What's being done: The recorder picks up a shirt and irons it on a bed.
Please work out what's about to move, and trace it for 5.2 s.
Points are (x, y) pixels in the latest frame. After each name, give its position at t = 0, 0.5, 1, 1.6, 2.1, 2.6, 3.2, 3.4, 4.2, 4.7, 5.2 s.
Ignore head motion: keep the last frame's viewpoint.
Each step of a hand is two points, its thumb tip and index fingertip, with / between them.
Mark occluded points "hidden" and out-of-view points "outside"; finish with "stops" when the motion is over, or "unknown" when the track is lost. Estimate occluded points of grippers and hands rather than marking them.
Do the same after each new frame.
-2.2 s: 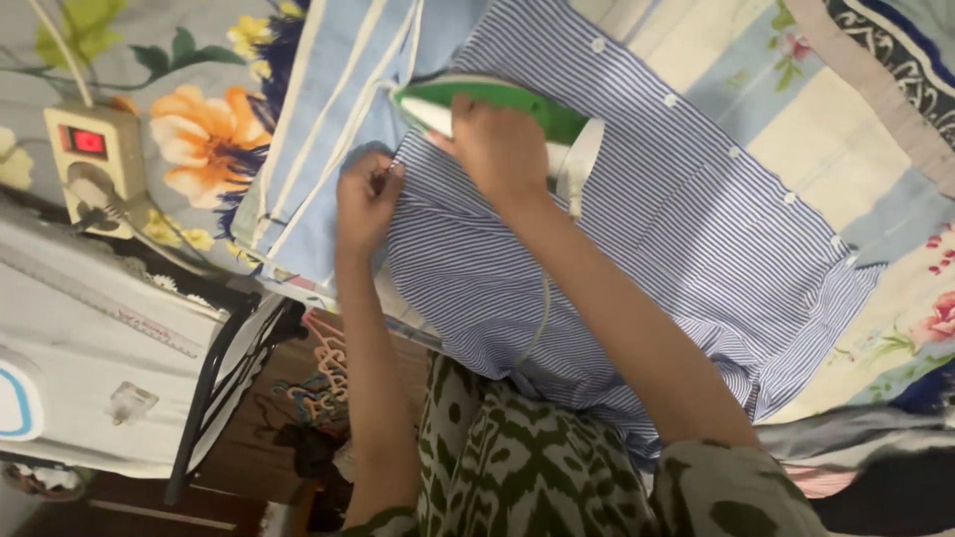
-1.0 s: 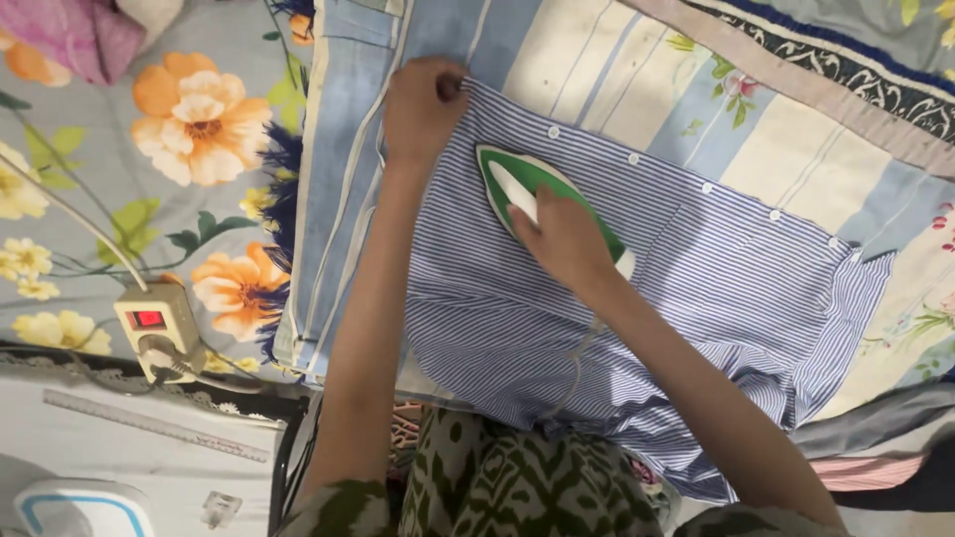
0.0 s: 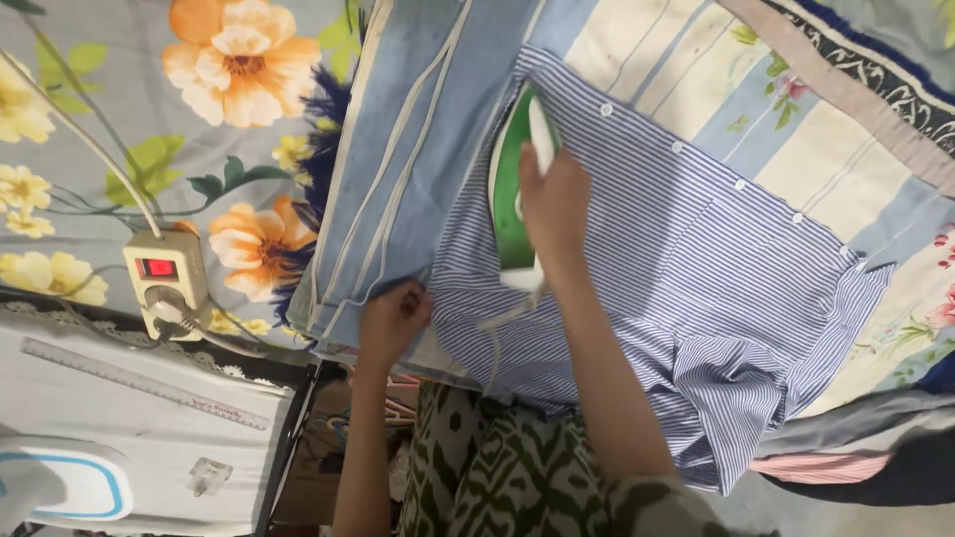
green and white iron: (524, 186) (533, 105) (527, 156) (526, 113) (524, 111) (570, 159) (525, 235) (551, 237) (626, 176) (583, 255) (629, 158)
blue and white striped shirt: (642, 276) (641, 293) (641, 293) (632, 279) (640, 278) (659, 309) (659, 295) (667, 299) (654, 296) (657, 304) (665, 299)
left hand: (431, 297)/(423, 303) (433, 293)/(427, 298) (437, 295)/(428, 295) (441, 299)/(429, 301) (441, 296)/(426, 303) (439, 273)/(433, 296) (441, 287)/(429, 298) (434, 286)/(417, 306) (421, 286)/(412, 300) (417, 281)/(410, 296) (423, 278)/(415, 294)
right hand: (526, 148)/(539, 171) (527, 28)/(549, 55) (524, 89)/(547, 115) (533, 46)/(554, 87) (529, 47)/(545, 92) (572, 79)/(591, 124) (464, 257)/(496, 237) (495, 236)/(526, 222) (647, 118)/(651, 153) (590, 211)/(598, 234) (642, 99)/(637, 153)

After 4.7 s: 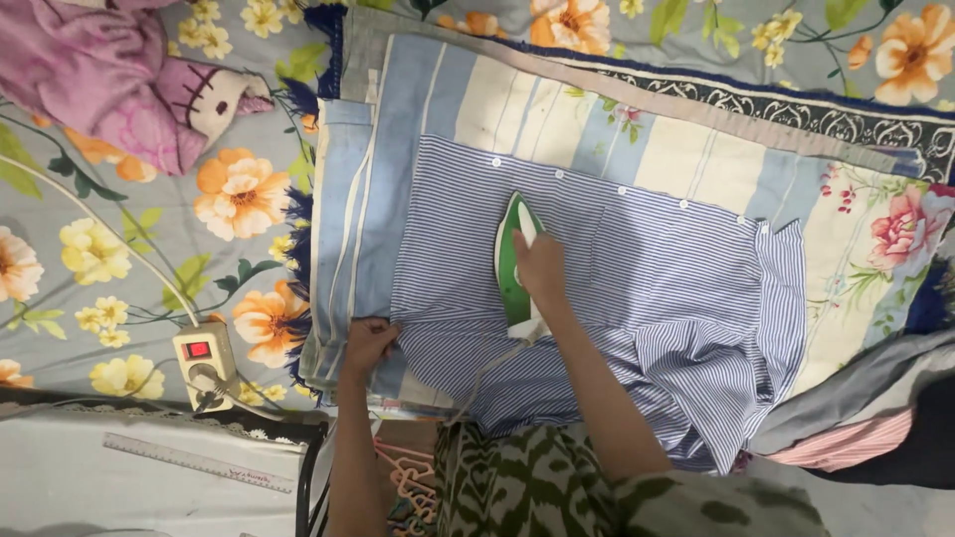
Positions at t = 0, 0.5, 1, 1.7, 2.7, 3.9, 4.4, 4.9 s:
green and white iron: (522, 265) (528, 183) (524, 206) (593, 243) (589, 204) (455, 162) (460, 165) (454, 247)
left hand: (401, 324)/(398, 337) (404, 319)/(400, 334) (404, 322)/(401, 336) (407, 161)/(392, 150) (406, 125)/(399, 127) (346, 138)/(369, 147) (399, 239)/(385, 252) (412, 351)/(405, 353)
right hand: (514, 229)/(531, 247) (520, 140)/(534, 177) (518, 160)/(536, 181) (587, 211)/(603, 233) (593, 164)/(610, 187) (425, 110)/(446, 128) (427, 113)/(445, 123) (433, 215)/(457, 236)

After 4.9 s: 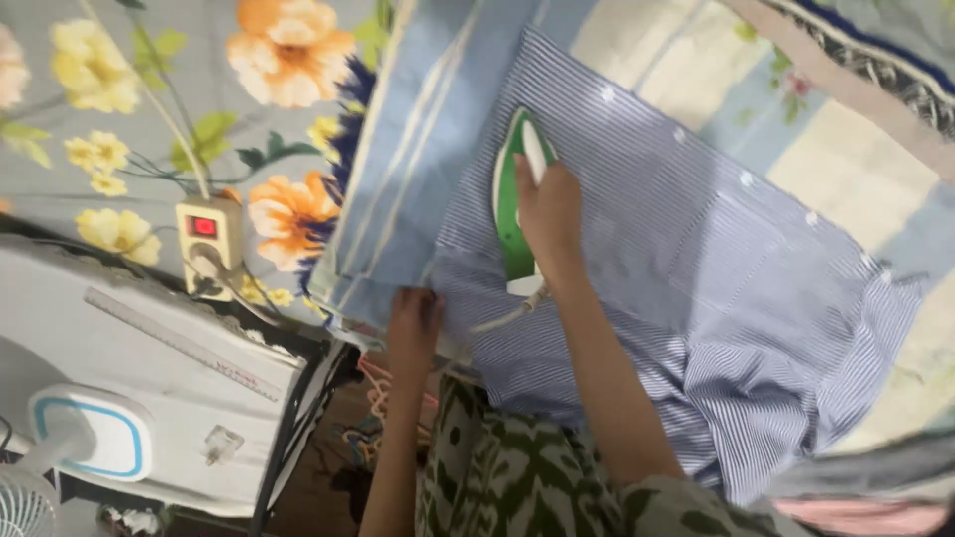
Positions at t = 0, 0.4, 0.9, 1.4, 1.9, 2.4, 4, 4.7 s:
green and white iron: (525, 201) (534, 94) (481, 235) (686, 296) (758, 308) (766, 286) hidden (898, 404)
blue and white striped shirt: (657, 276) (666, 281) (655, 275) (679, 309) (661, 292) (659, 298) (629, 278) (680, 293)
left hand: (440, 302)/(431, 301) (440, 301)/(431, 301) (437, 295)/(431, 296) (448, 238)/(424, 236) (501, 94)/(477, 91) (482, 97)/(471, 94) (629, 355)/(628, 355) (779, 401)/(796, 365)
right hand: (515, 156)/(531, 188) (534, 3)/(563, 34) (477, 191)/(490, 222) (727, 265)/(701, 290) (799, 276)/(772, 304) (812, 257)/(793, 285) unknown

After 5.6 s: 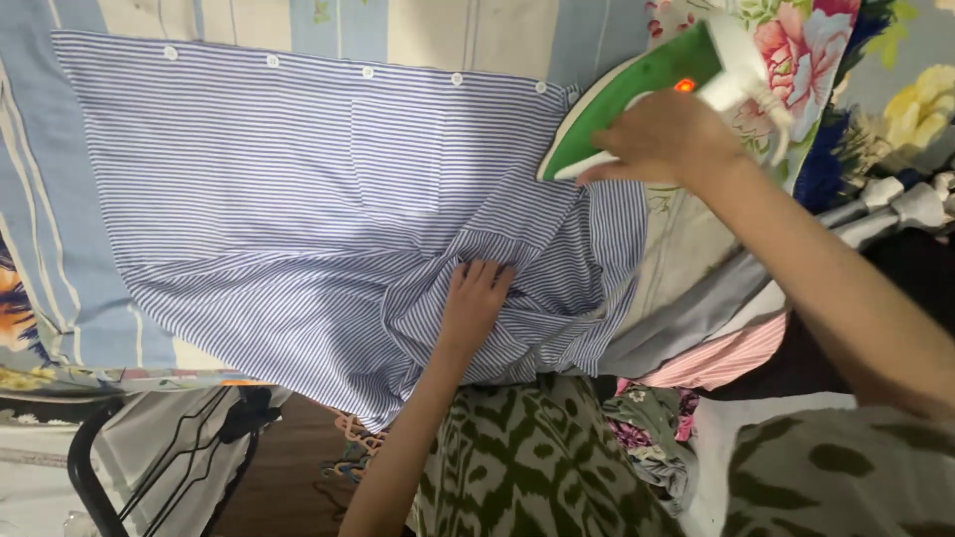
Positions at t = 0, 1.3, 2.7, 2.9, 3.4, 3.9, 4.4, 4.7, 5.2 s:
green and white iron: (657, 104) (660, 160) (527, 171) (532, 145) (529, 182) (546, 179) (437, 164) (370, 114) (338, 170)
blue and white striped shirt: (366, 216) (356, 227) (345, 224) (339, 226) (353, 231) (353, 231) (353, 231) (350, 223) (340, 218)
left hand: (494, 291)/(508, 268) (505, 306)/(498, 258) (532, 298)/(523, 283) (531, 302)/(518, 271) (471, 282)/(386, 239) (411, 270)/(315, 249) (120, 249)/(117, 271) (128, 219)/(120, 234) (120, 232)/(118, 243)
right hand: (581, 184)/(617, 148) (644, 162)/(670, 127) (481, 191)/(503, 163) (489, 142)/(518, 113) (489, 222)/(505, 192) (503, 195)/(516, 167) (401, 192)/(416, 156) (341, 131)/(361, 93) (316, 192)/(331, 162)

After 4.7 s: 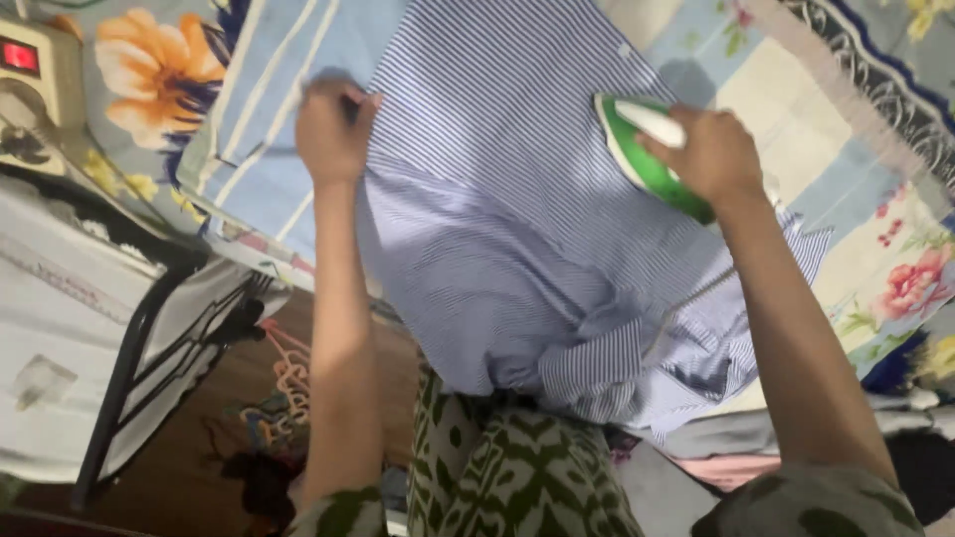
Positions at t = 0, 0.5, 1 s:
green and white iron: (664, 154) (599, 178) (547, 162)
left hand: (377, 105)/(351, 112) (355, 111)/(340, 118) (364, 122)/(352, 117)
right hand: (633, 152)/(659, 132) (559, 184)/(587, 167) (511, 137)/(542, 121)

